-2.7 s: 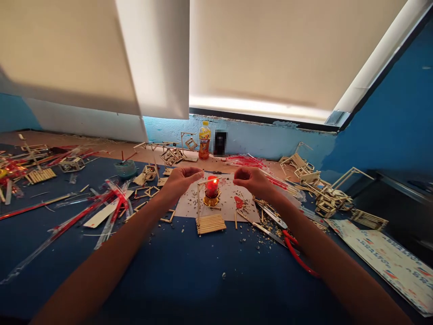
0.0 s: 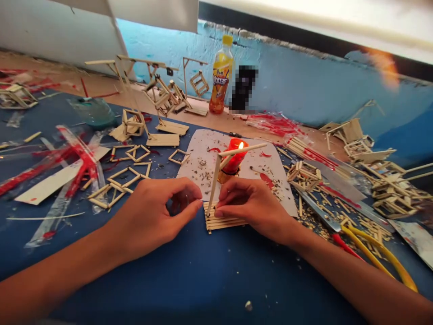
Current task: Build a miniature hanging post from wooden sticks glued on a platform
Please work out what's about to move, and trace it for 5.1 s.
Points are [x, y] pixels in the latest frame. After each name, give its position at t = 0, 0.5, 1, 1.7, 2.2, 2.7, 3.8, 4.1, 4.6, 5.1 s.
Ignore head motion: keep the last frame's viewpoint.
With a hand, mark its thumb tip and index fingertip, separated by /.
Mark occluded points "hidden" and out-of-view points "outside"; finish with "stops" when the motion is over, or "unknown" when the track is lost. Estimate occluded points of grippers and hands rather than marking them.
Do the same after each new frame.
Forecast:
left hand: [201, 202]/[199, 209] [204, 207]/[205, 212] [207, 208]/[212, 214] [206, 208]/[206, 215] [207, 226]/[208, 214] [202, 212]/[203, 214] [202, 218]/[203, 215] [212, 231]/[208, 212] [211, 227]/[212, 210] [204, 217]/[209, 218]
right hand: [211, 219]/[220, 202] [212, 219]/[221, 205] [210, 217]/[219, 208] [216, 218]/[216, 205] [219, 216]/[217, 208] [216, 215]/[216, 204] [219, 215]/[216, 198] [217, 214]/[216, 201] [215, 212]/[215, 205] [218, 211]/[215, 212]

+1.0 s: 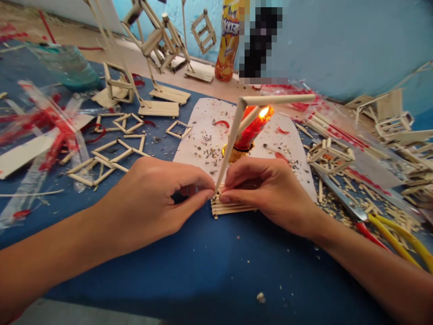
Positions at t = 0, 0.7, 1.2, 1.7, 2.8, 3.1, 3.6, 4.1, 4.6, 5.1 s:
left hand: [213, 190]/[218, 196] [210, 189]/[211, 197] [211, 210]/[212, 196] [206, 194]/[207, 196] [206, 201]/[206, 198] [216, 215]/[212, 194] [215, 211]/[217, 192] [208, 199]/[214, 201] [211, 200]/[216, 199] [212, 201]/[216, 201]
right hand: [216, 200]/[227, 190] [223, 202]/[223, 187] [226, 200]/[225, 189] [222, 198]/[223, 185] [226, 198]/[224, 178] [224, 197]/[224, 181] [222, 194]/[223, 186] [226, 193]/[223, 194] [228, 194]/[225, 192] [230, 191]/[229, 188]

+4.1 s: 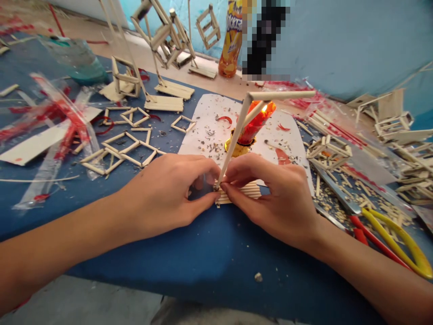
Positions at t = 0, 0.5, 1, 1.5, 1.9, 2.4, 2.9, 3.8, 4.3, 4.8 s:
wooden stick cube frame: [329, 153] [329, 153] [329, 153] [329, 153] [329, 153] [329, 153] [329, 153] [329, 153] [329, 153] [353, 260]
wooden stick platform with hanging post: [237, 191] [238, 192] [238, 191] [240, 189] [245, 190] [249, 193] stops
left hand: [211, 189]/[217, 191] [214, 190]/[219, 189] [214, 191]/[218, 191] [216, 192]/[220, 186] [223, 192]/[218, 183] [197, 175]/[190, 145] unknown
right hand: [228, 183]/[226, 183] [230, 185]/[228, 181] [232, 182]/[232, 178] [273, 159]/[277, 156] [327, 194]/[329, 183] [393, 252]/[392, 230] unknown

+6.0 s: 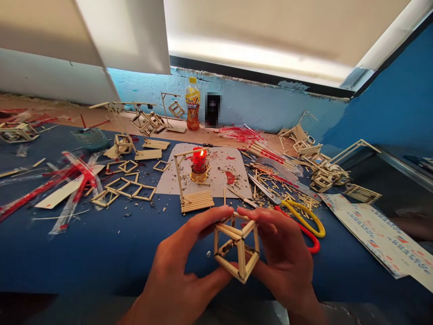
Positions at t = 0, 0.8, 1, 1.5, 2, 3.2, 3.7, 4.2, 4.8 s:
wooden stick cube frame: [237, 247] [244, 244] [239, 244] [238, 245] [239, 239] [211, 249] [211, 250] [256, 210] [239, 234]
left hand: [237, 260]/[231, 213] [232, 257]/[229, 220] [229, 252]/[232, 225] [230, 258]/[229, 231] [242, 257]/[229, 216] [193, 242]/[200, 248] [217, 277]/[201, 250] [220, 240]/[226, 218] [219, 250]/[223, 216]
right hand: [242, 252]/[264, 218] [266, 261]/[285, 218] [261, 265]/[284, 228] [252, 269]/[292, 245] [239, 263]/[266, 212] [236, 285]/[246, 216] [235, 249]/[229, 209] [272, 188]/[256, 164] [257, 217]/[243, 192]

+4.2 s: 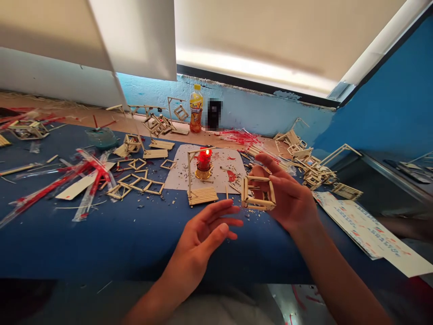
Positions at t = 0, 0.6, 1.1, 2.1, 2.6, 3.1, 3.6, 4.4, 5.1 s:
wooden stick cube frame: [258, 193] [246, 209] [246, 224] [204, 186] [210, 181] [211, 180] [209, 181] [207, 248] [204, 231]
left hand: [229, 220]/[232, 204] [228, 226]/[229, 203] [242, 246]/[238, 209] [212, 202]/[187, 177] [199, 183]/[197, 185] [200, 184]/[197, 184] [198, 189]/[197, 178] [217, 278]/[208, 222] [211, 238]/[216, 211]
right hand: [270, 177]/[257, 158] [259, 198]/[247, 180] [255, 209]/[241, 194] [219, 174]/[219, 163] [220, 173]/[220, 162] [219, 171]/[227, 159] [216, 171]/[226, 157] [242, 225]/[252, 196] [207, 146]/[206, 142]

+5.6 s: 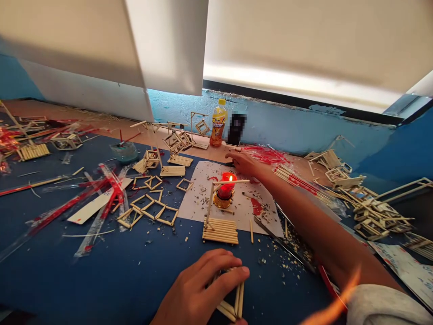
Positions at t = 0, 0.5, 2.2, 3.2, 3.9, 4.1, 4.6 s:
wooden stick cube frame: [229, 298] [233, 287] [229, 281] stops
small black glue stub: [228, 163] [242, 155] [189, 274] [194, 252] [197, 255] [195, 254] [194, 253]
left hand: [245, 323]/[249, 274] [241, 306]/[255, 269] [188, 274]/[192, 268] [193, 250]/[195, 248] [196, 255]/[200, 252] [195, 252]/[199, 248] [193, 251]/[196, 247]
right hand: [227, 164]/[225, 158] [236, 159]/[236, 154] [246, 194]/[244, 186] [243, 178]/[245, 166] [241, 174]/[247, 168] stops

